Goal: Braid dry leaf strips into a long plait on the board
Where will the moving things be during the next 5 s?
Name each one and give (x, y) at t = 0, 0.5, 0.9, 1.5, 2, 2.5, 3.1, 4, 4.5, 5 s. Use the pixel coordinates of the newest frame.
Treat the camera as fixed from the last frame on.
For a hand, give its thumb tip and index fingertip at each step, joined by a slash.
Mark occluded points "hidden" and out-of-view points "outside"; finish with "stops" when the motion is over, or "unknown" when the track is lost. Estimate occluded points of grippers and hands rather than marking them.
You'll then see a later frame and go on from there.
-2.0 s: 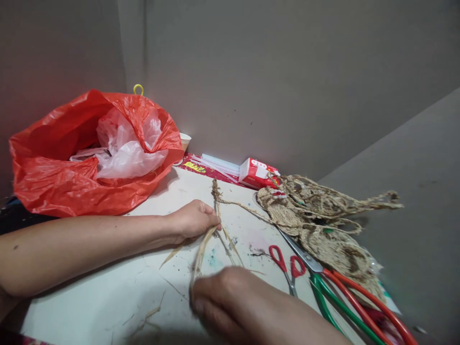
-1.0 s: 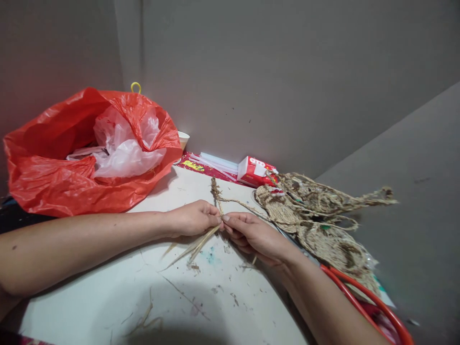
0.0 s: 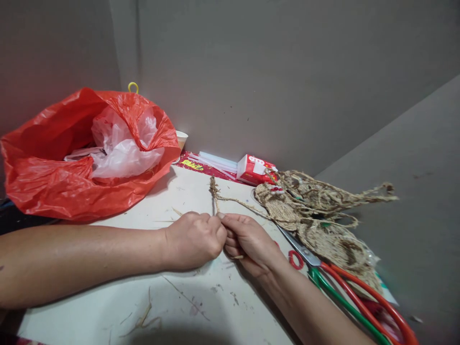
left hand: (213, 233)/(213, 236) (223, 217)/(226, 213) (216, 220)/(217, 229) (218, 222)/(210, 227) (218, 221)/(211, 228) (221, 222)/(214, 225) (229, 222)/(211, 225) (225, 217)/(209, 221) (209, 238)/(213, 234) (221, 212)/(222, 205)
right hand: (217, 215)/(234, 233) (220, 212)/(231, 226) (216, 219)/(220, 231) (215, 225)/(224, 236) (219, 226)/(224, 241) (212, 236)/(216, 253) (217, 211)/(221, 229) (216, 216)/(231, 232) (214, 216)/(228, 237) (217, 215)/(224, 230)

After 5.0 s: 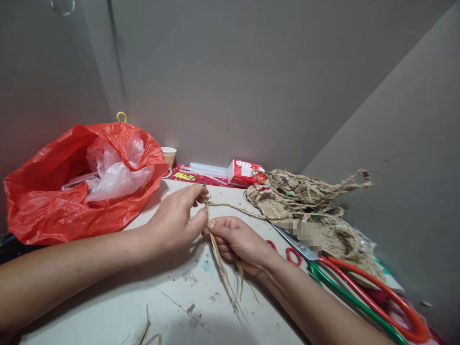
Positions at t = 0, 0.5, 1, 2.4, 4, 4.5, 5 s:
left hand: (208, 220)/(209, 213) (207, 233)/(210, 242) (207, 229)/(207, 243) (210, 233)/(209, 247) (217, 228)/(210, 239) (213, 234)/(210, 244) (210, 231)/(205, 239)
right hand: (205, 223)/(215, 237) (205, 227)/(209, 240) (205, 234)/(207, 245) (205, 239)/(208, 248) (210, 244)/(229, 263) (202, 230)/(212, 244) (203, 223)/(213, 238)

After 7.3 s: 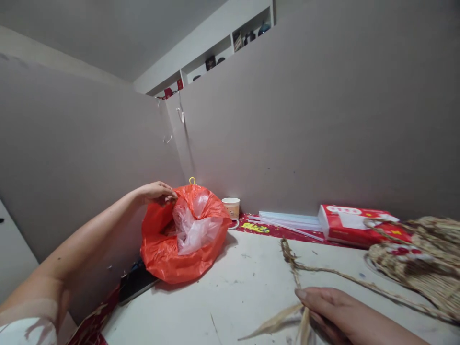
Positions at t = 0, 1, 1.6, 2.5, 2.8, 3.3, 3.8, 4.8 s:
wide brown dry leaf: hidden (251, 322) (279, 341) (195, 230) (167, 231) (179, 258) stops
tan dry leaf strip: hidden hidden hidden (246, 319) (246, 317) (239, 300) (239, 290) (266, 327)
left hand: (176, 198)/(176, 200) (293, 273)/(272, 264) (294, 278)/(283, 274) (222, 184)/(217, 187) (205, 216)/(201, 213) (261, 298)/(247, 293) (224, 267)/(218, 276) (312, 299)/(278, 279)

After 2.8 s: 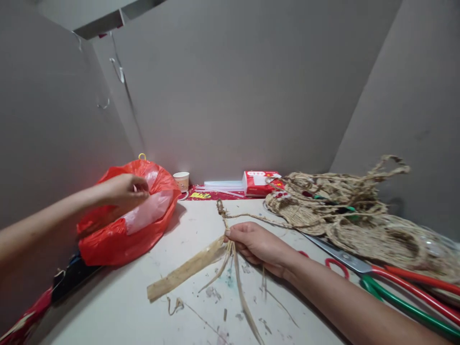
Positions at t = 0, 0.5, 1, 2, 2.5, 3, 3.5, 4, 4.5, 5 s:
wide brown dry leaf: (108, 218) (125, 242) stops
tan dry leaf strip: (187, 269) (181, 259) (181, 251) (200, 271) (206, 280) (220, 286) (221, 283) (199, 238) (229, 280) (237, 273)
long narrow dry leaf strip: hidden hidden hidden hidden hidden hidden hidden (154, 168) (122, 206) (92, 240)
left hand: (150, 193)/(146, 192) (197, 251)/(188, 251) (169, 236)/(164, 246) (230, 239)/(211, 232) (223, 238)/(216, 237) (230, 241)/(219, 240) (225, 231)/(216, 232) (155, 178)/(150, 179) (182, 212)/(182, 217) (217, 217)/(213, 218)

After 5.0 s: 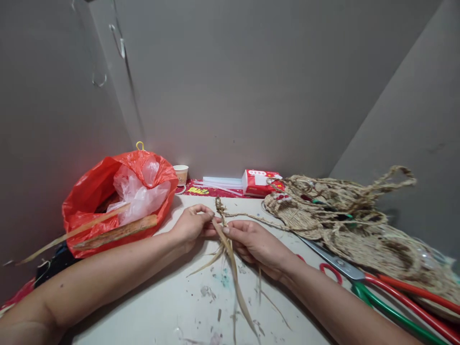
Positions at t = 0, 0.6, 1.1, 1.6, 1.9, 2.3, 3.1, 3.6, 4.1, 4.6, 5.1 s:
tan dry leaf strip: (234, 273) (234, 283) (231, 288) (235, 289) (235, 289) (237, 275) (246, 275) (254, 274) (247, 269) (212, 273) (216, 283)
left hand: (217, 214)/(212, 215) (220, 227)/(217, 229) (219, 224)/(217, 231) (216, 218)/(219, 228) (215, 216)/(219, 222) (219, 228)/(221, 227) (224, 236)/(221, 232) (222, 234)/(224, 238) (218, 231)/(225, 236) (218, 235)/(219, 242) (221, 243)/(223, 243)
right hand: (220, 227)/(229, 238) (219, 227)/(225, 236) (215, 232)/(229, 243) (218, 230)/(234, 242) (219, 227)/(237, 241) (221, 225)/(232, 236) (220, 226)/(231, 238) (221, 227)/(233, 240) (225, 231)/(237, 241) (220, 235)/(234, 252) (217, 238)/(228, 259)

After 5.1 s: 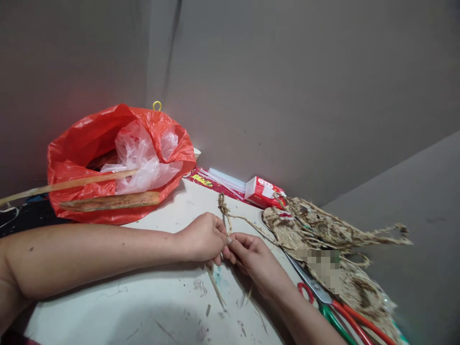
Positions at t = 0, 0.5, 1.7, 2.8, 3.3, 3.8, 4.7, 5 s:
tan dry leaf strip: (213, 278) (215, 287) (189, 282) (232, 307) (233, 308) (235, 308) (239, 310) (239, 309)
left hand: (228, 242)/(229, 242) (222, 246)/(226, 244) (233, 248)/(235, 241) (228, 237)/(219, 233) (232, 240)/(221, 235) (230, 240)/(228, 243) (231, 244)/(226, 247) (228, 243)/(224, 245)
right hand: (223, 235)/(228, 257) (226, 239)/(237, 255) (229, 235)/(231, 251) (228, 240)/(220, 235) (229, 240)/(224, 232) (227, 243)/(226, 231) (230, 245)/(223, 227) (233, 246)/(227, 246)

